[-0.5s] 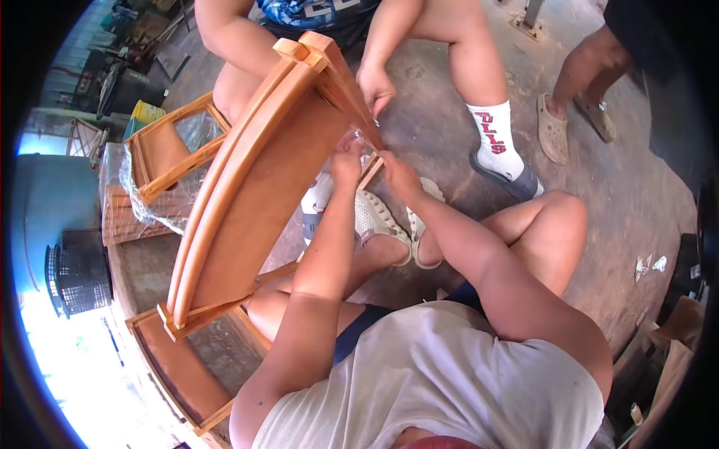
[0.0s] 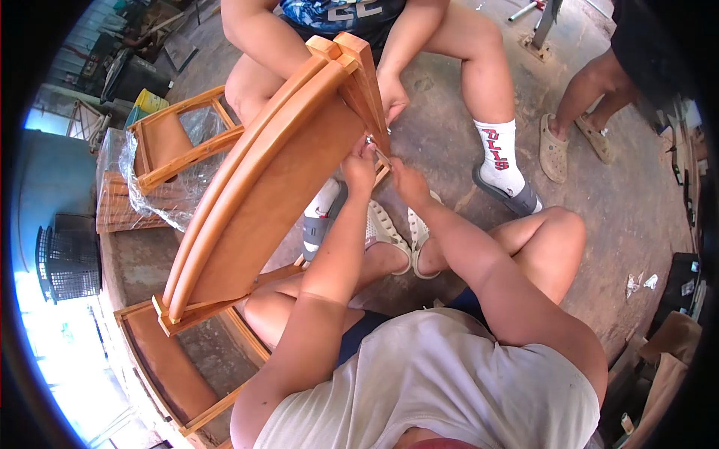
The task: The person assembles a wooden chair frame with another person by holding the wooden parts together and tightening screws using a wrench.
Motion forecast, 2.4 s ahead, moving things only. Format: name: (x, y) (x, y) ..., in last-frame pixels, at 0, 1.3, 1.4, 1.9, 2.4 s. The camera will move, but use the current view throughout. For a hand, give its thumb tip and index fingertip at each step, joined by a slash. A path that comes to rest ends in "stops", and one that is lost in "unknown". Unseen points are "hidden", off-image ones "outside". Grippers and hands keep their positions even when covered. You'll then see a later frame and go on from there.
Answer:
small metal wrench: (379, 152) (382, 171) (371, 158) (375, 150) (384, 158)
left hand: (369, 145)/(364, 135) (376, 180)/(382, 179) (362, 165)/(364, 161) (367, 144)/(364, 139) (367, 141)/(369, 140)
right hand: (396, 171)/(393, 163) (379, 166)/(379, 164) (376, 161)/(377, 158) (377, 160)/(379, 162) (397, 172)/(396, 163)

